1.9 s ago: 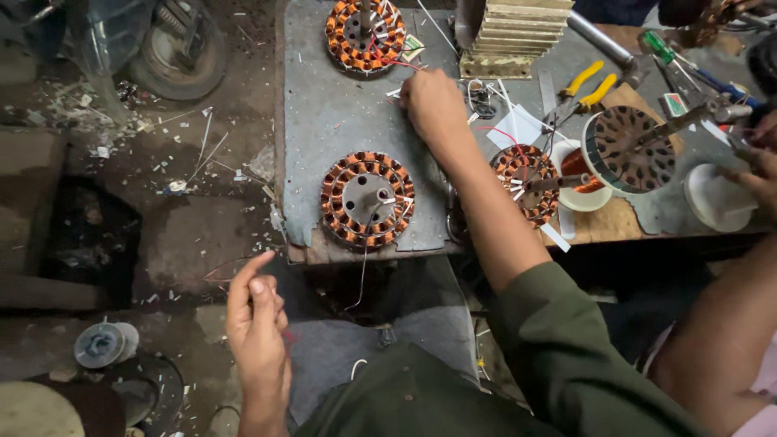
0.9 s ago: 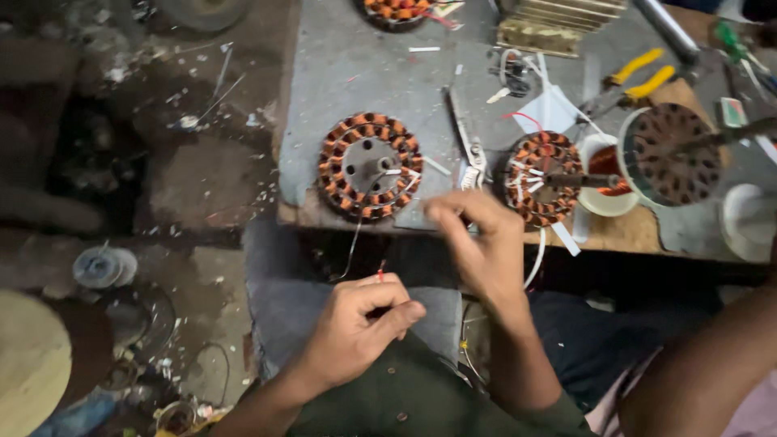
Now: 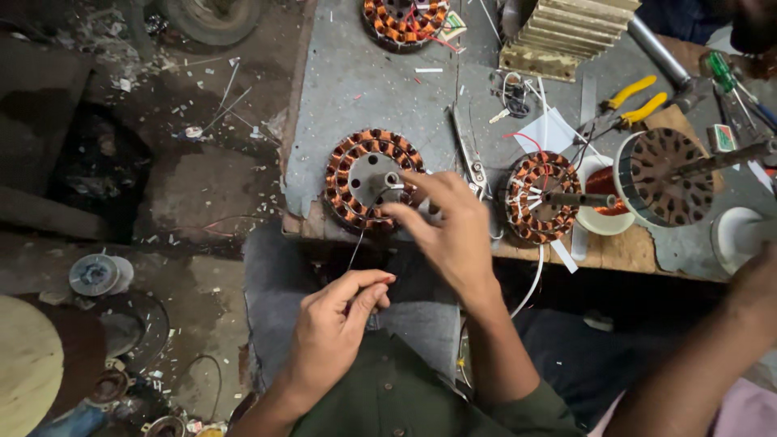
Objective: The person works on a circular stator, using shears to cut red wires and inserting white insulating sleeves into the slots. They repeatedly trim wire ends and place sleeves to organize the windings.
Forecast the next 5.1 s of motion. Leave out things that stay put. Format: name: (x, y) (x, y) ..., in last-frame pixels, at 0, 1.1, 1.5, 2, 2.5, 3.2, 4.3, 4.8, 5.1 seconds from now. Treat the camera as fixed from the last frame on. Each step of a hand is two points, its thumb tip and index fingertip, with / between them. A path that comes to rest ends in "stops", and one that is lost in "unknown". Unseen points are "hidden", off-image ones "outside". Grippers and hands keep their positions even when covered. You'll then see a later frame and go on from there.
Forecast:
left hand: (379, 287)/(385, 274) (395, 208)/(400, 187) (399, 208)/(403, 191) (404, 207)/(408, 193) (407, 212)/(417, 195) (410, 217)/(418, 203) stops
right hand: (395, 209)/(408, 184) (439, 237)/(445, 224) (421, 232)/(427, 220) (420, 229)/(429, 216) (438, 237)/(446, 227) (442, 216)/(440, 209) (440, 210)/(438, 204) (418, 238)/(425, 227) (437, 211)/(442, 201)

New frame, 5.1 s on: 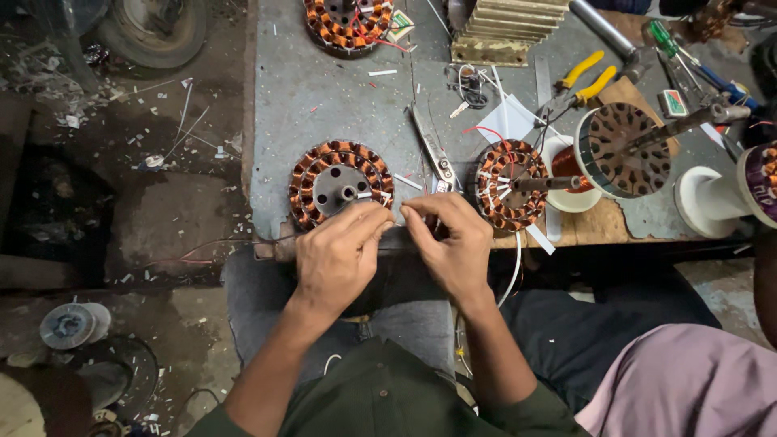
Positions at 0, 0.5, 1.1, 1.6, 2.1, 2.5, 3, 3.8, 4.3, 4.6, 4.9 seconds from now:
right hand: (408, 215)/(412, 205) (406, 219)/(410, 209) (399, 239)/(403, 227) (407, 227)/(411, 216) (407, 223)/(412, 211) (404, 227)/(408, 215) (399, 238)/(403, 226) (403, 235)/(408, 224) (403, 229)/(407, 218) stops

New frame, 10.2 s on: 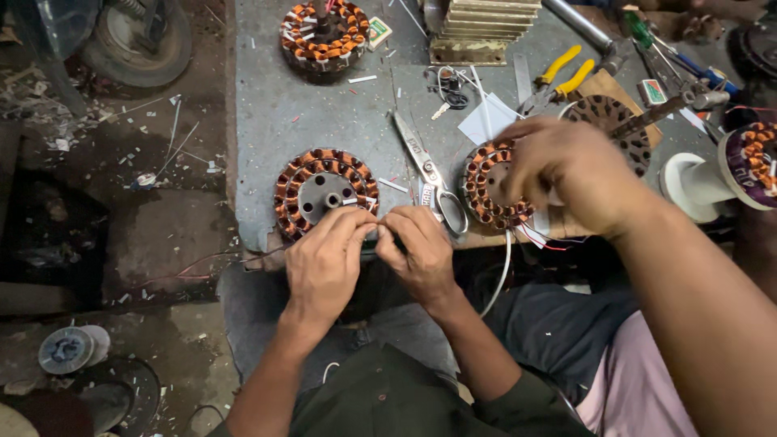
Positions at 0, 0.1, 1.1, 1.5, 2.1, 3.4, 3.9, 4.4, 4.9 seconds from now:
red lead wire: hidden hidden (346, 248) (358, 269) (355, 259) (357, 261) (358, 269) (390, 268) (386, 289)
white insulating sleeve: (392, 185) (392, 185) (403, 177) hidden hidden (409, 194) (389, 260) (394, 290) (438, 259)
left hand: (367, 224)/(368, 217) (366, 223)/(368, 215) (324, 257)/(335, 228) (331, 281)/(346, 256) (332, 265)/(342, 236) (343, 262)/(346, 228) (334, 275)/(341, 238) (356, 289)/(365, 255) (392, 297)/(394, 276)
right hand: (381, 227)/(386, 218) (381, 228)/(386, 219) (412, 189)/(420, 180) (417, 249)/(408, 235) (390, 231)/(385, 210) (400, 216)/(398, 203) (386, 290)/(385, 268) (391, 315)/(395, 302) (434, 283)/(439, 261)

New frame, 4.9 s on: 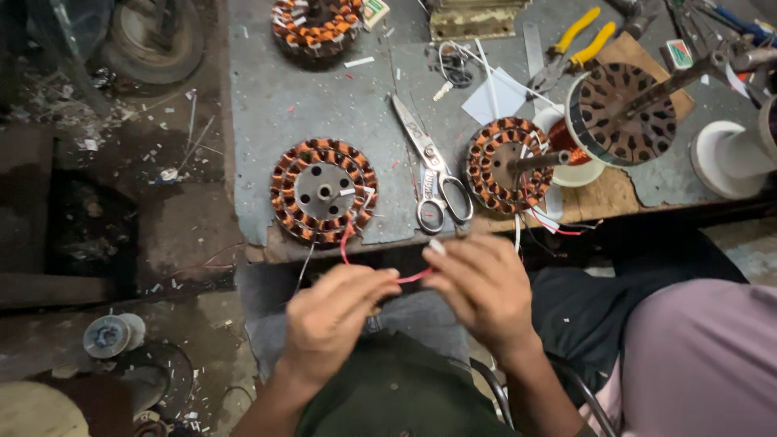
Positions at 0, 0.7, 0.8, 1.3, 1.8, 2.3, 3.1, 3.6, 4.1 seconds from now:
red lead wire: (382, 280) (376, 279) (375, 279) (372, 271) (349, 257) (415, 233) (372, 218) (378, 232) (350, 264)
white insulating sleeve: (437, 248) (432, 233) (432, 234) (431, 241) (405, 267) (398, 238) (394, 226) (395, 245) (365, 275)
left hand: (389, 289)/(389, 267) (371, 287)/(376, 268) (372, 287)/(377, 268) (371, 278)/(370, 262) (387, 283)/(379, 260) (371, 246)/(377, 225) (354, 226)/(343, 211) (327, 210)/(302, 191) (288, 215)/(294, 204)
right hand: (434, 273)/(437, 250) (437, 236)/(435, 213) (435, 237)/(433, 214) (434, 247)/(435, 225) (406, 273)/(423, 250) (452, 241)/(469, 224) (405, 237)/(409, 221) (394, 256)/(393, 232) (372, 296)/(375, 267)

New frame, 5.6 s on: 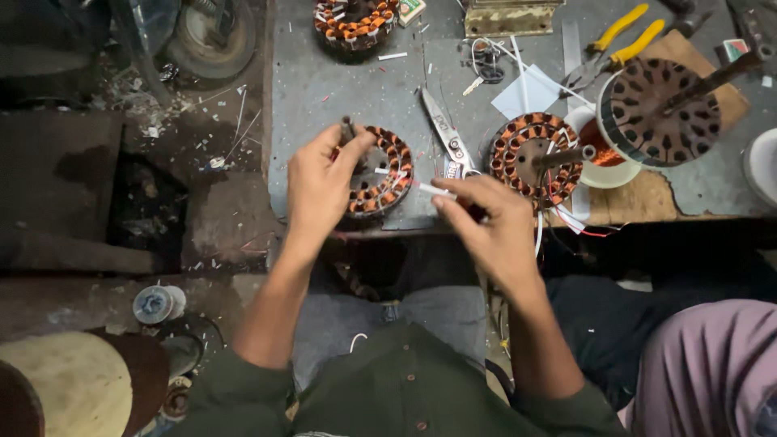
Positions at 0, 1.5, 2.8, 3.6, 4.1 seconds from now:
red lead wire: (410, 183) (412, 225) (398, 218) hidden hidden
white insulating sleeve: (436, 191) (442, 230) (412, 221) (414, 223) (404, 223)
left hand: (365, 135)/(365, 136) (387, 227)/(395, 212) (389, 226)/(397, 208) (381, 228)/(398, 208) (381, 228)/(393, 204)
right hand: (440, 203)/(441, 181) (440, 235)/(445, 219) (426, 235)/(431, 217) (425, 236)/(434, 214) (419, 237)/(419, 218)

